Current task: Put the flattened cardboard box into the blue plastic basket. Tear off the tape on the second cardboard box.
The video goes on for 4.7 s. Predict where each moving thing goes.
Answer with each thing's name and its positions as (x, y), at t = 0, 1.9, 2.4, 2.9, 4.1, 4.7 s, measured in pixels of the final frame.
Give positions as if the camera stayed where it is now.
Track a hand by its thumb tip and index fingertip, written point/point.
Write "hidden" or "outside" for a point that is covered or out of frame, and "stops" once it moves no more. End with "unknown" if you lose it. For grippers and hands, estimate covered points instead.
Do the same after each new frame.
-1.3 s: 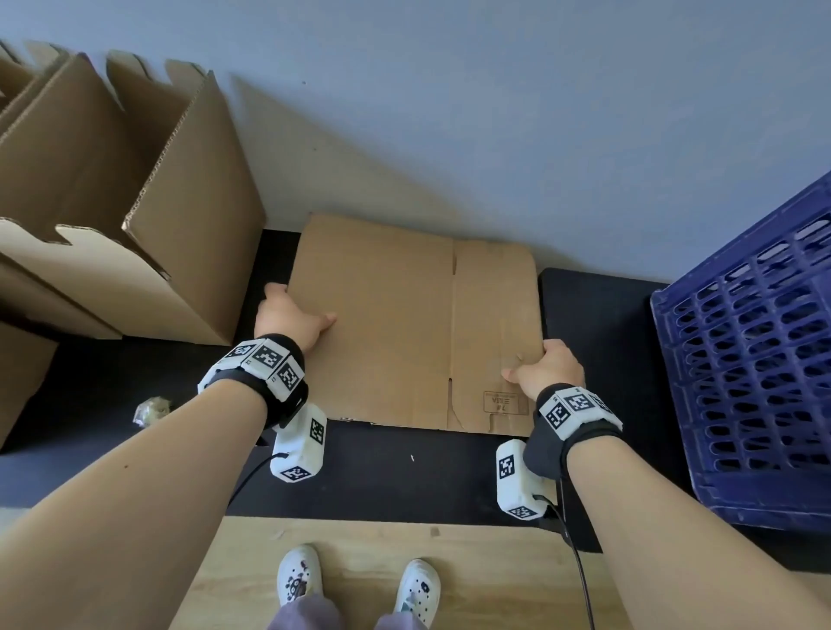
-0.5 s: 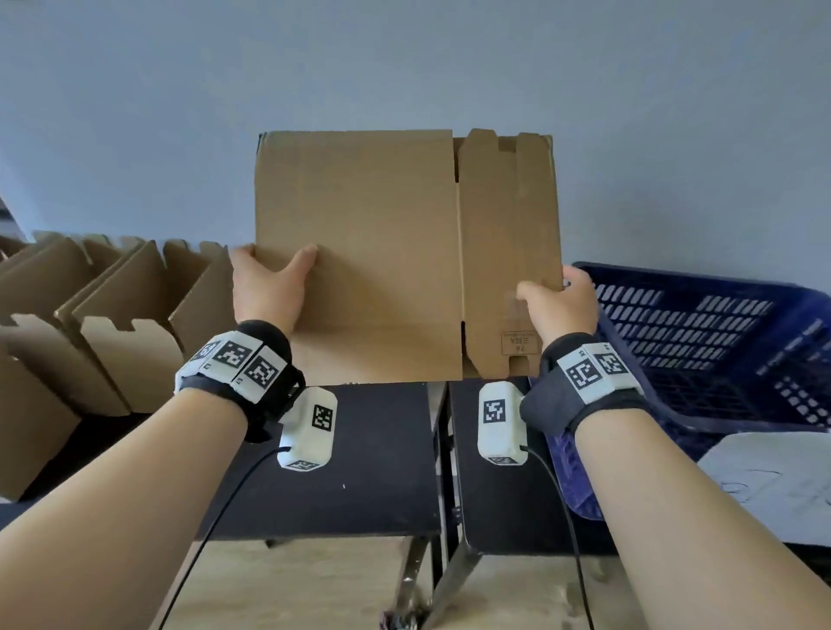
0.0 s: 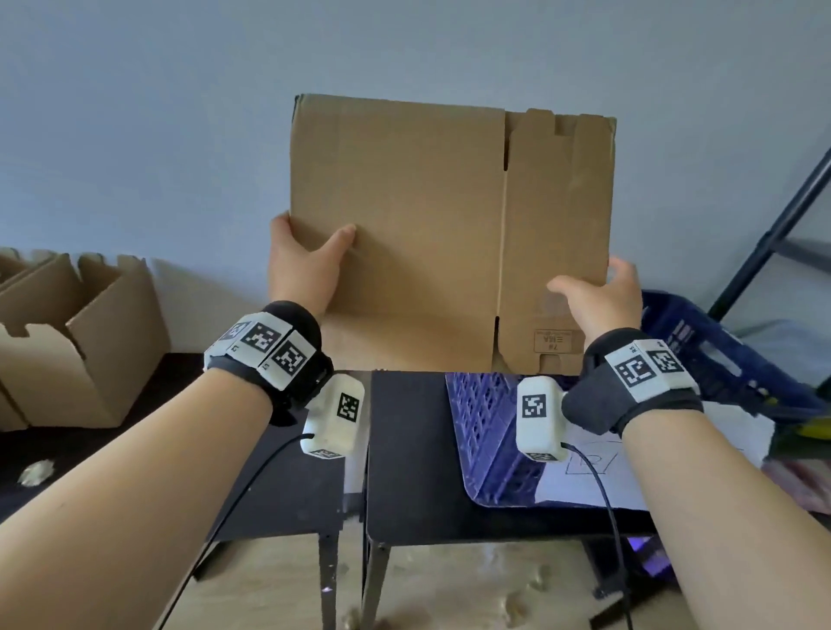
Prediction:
flattened cardboard box: (451, 236) (551, 440) (557, 448) (548, 451) (592, 381) hidden
left hand: (350, 222)/(307, 213) (526, 388)/(496, 397) (514, 393)/(498, 393) (519, 389)/(507, 382) (457, 240)/(442, 214) (2, 360)/(11, 345)
right hand: (556, 278)/(594, 254) (628, 413)/(637, 407) (637, 413)/(650, 410) (614, 404)/(631, 389) (495, 268)/(471, 254) (131, 366)/(107, 376)

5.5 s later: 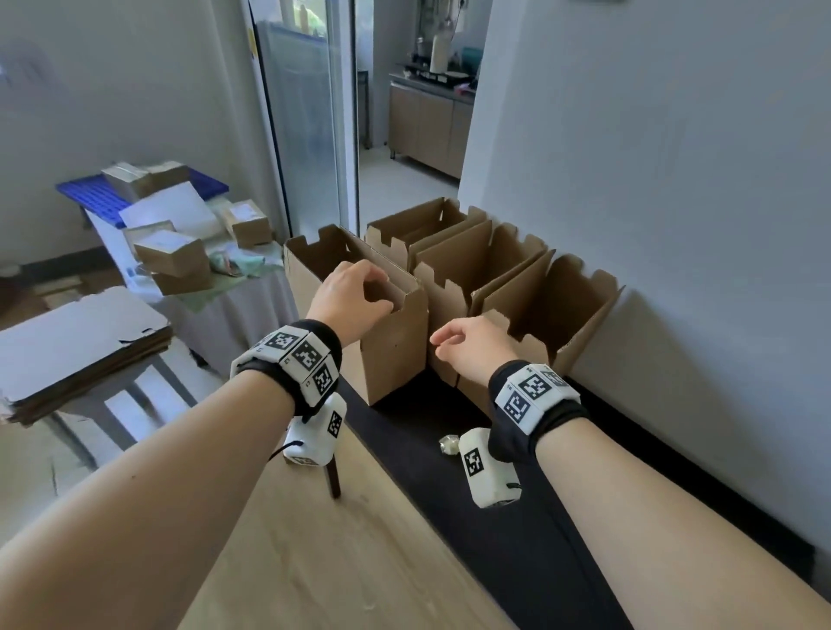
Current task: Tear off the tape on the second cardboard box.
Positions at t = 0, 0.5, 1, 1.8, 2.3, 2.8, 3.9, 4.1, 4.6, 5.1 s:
open cardboard box with notched flaps: (364, 325) (357, 312) (339, 305) (381, 368) (586, 470) (708, 519) (702, 506) (702, 506) (698, 505) (691, 503)
strip of clear tape: hidden hidden hidden hidden (729, 467) outside (821, 489) stops
left hand: (393, 298)/(387, 276) (389, 301)/(375, 310) (346, 235)/(326, 243) (367, 226)/(359, 257) (589, 301)/(584, 320) (706, 414)/(687, 398) (772, 441)/(776, 417) (772, 444)/(775, 420) (772, 450)/(776, 427) (768, 446)/(770, 423)
right hand: (440, 342)/(429, 340) (409, 319)/(402, 314) (400, 310)/(394, 302) (441, 342)/(461, 340) (744, 464)/(747, 448) outside outside/(795, 456) (829, 490)/(791, 463) (796, 468)/(797, 467) (798, 461)/(790, 467)

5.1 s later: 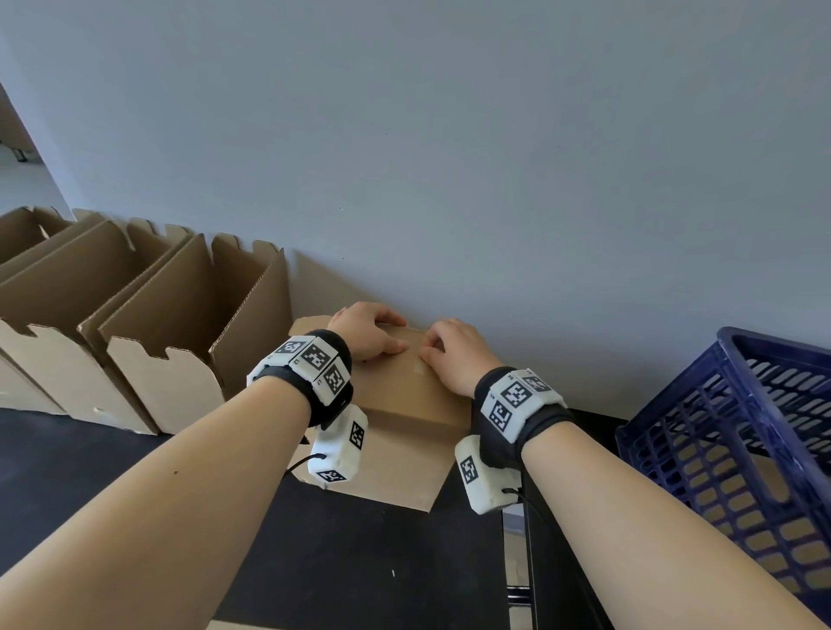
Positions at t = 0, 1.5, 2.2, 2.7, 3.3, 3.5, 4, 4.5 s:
strip of clear tape: (423, 366) (456, 365) (448, 367) (445, 369) (464, 370) (476, 369) stops
right hand: (422, 346)/(422, 353) (454, 341)/(453, 350) (439, 356)/(447, 365) (455, 357)/(438, 351) (483, 364)/(470, 357) (495, 359)/(479, 356) (449, 353)/(476, 365) (487, 358)/(489, 351)

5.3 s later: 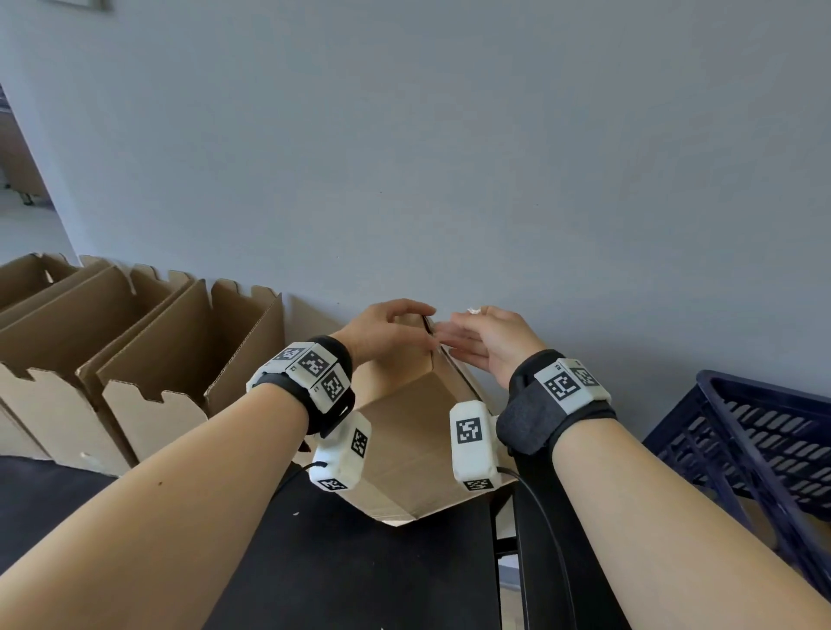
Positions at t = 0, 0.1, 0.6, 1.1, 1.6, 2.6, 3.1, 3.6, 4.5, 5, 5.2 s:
open cardboard box with notched flaps: (405, 426) (404, 426) (404, 425) (399, 418) (378, 419) (359, 421) (380, 441) (389, 439) (393, 436) stops
strip of clear tape: (448, 348) (447, 349) (450, 353) (445, 336) (417, 343) (388, 355) (388, 369) (394, 380) (401, 387) (403, 381) (400, 387)
left hand: (436, 341)/(438, 313) (439, 349)/(432, 315) (433, 347)/(430, 326) (409, 330)/(407, 315) (371, 318)/(378, 308) (343, 316)/(347, 305) (376, 372)/(386, 354) (382, 385)/(393, 356) (376, 393)/(395, 358) (393, 393)/(397, 355) (397, 431)/(394, 356)
right hand: (450, 315)/(459, 313) (449, 315)/(455, 315) (459, 334)/(464, 334) (473, 301)/(475, 300) (448, 314)/(455, 314) (380, 347)/(378, 342) (387, 368)/(387, 359) (396, 380)/(402, 364) (409, 386)/(397, 389) (387, 388)/(396, 374) (401, 392)/(396, 385)

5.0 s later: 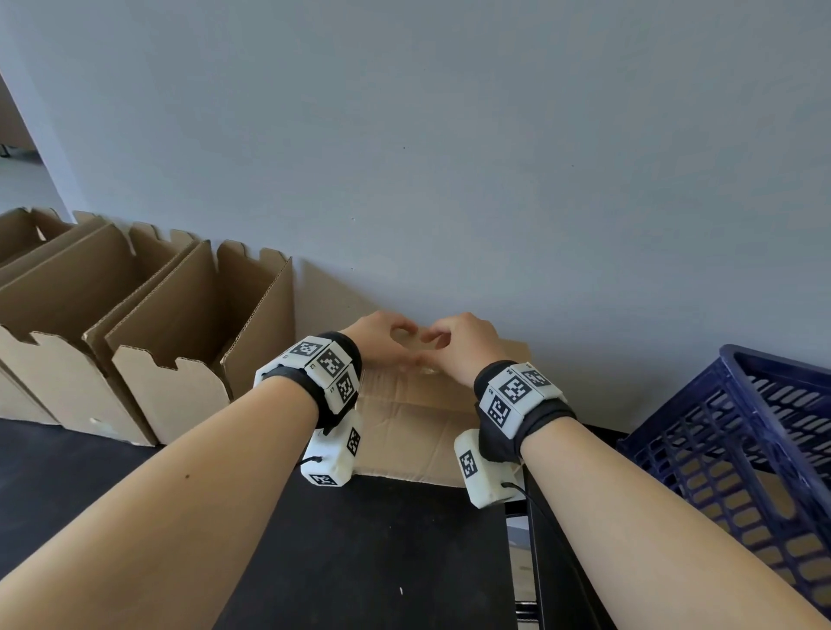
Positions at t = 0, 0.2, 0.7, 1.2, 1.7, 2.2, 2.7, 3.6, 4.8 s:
open cardboard box with notched flaps: (415, 409) (417, 409) (430, 411) (437, 412) (423, 416) (424, 416) (424, 415) (421, 421) (426, 427)
strip of clear tape: (426, 351) (422, 358) (458, 353) (478, 347) (453, 357) (454, 358) (453, 363) (455, 361) (473, 365)
left hand: (414, 363)/(416, 324) (421, 402)/(413, 326) (420, 405)/(411, 323) (419, 410)/(412, 325) (419, 413)/(409, 328) (419, 417)/(409, 328) (415, 414)/(409, 326) (440, 430)/(439, 337) (436, 429)/(442, 338)
right hand: (410, 358)/(418, 344) (424, 362)/(419, 355) (479, 342)/(467, 348) (491, 332)/(487, 328) (441, 370)/(452, 352) (450, 354)/(461, 357) (444, 370)/(444, 361) (452, 356)/(459, 346) (479, 357)/(495, 383)

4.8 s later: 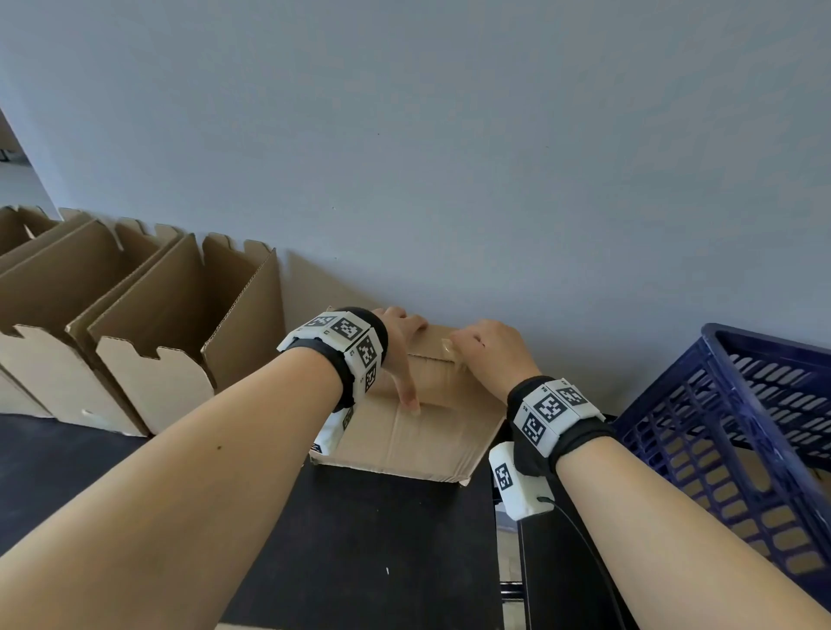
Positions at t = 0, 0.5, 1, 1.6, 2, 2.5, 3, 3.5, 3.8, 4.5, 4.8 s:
open cardboard box with notched flaps: (405, 409) (407, 406) (406, 403) (419, 404) (421, 401) (415, 401) stops
strip of clear tape: (451, 348) (453, 355) (456, 357) (484, 354) (516, 359) (494, 360) (498, 362) (506, 386) (507, 390) (555, 357) (538, 316)
left hand: (413, 410)/(422, 323) (412, 408)/(423, 320) (427, 408)/(426, 323) (470, 418)/(474, 342) (461, 414)/(470, 331) (460, 416)/(468, 330) (484, 422)/(490, 334) (488, 426)/(498, 336) (489, 427)/(499, 339) (522, 400)/(499, 336) (527, 298)/(524, 306)
right hand: (457, 340)/(472, 364) (451, 345)/(456, 350) (450, 359)/(455, 354) (482, 346)/(485, 341) (536, 335)/(540, 329) (485, 369)/(489, 354) (504, 359)/(496, 357) (514, 379)/(516, 377) (521, 382)/(536, 367) (562, 355)/(561, 352) (537, 305)/(547, 305)

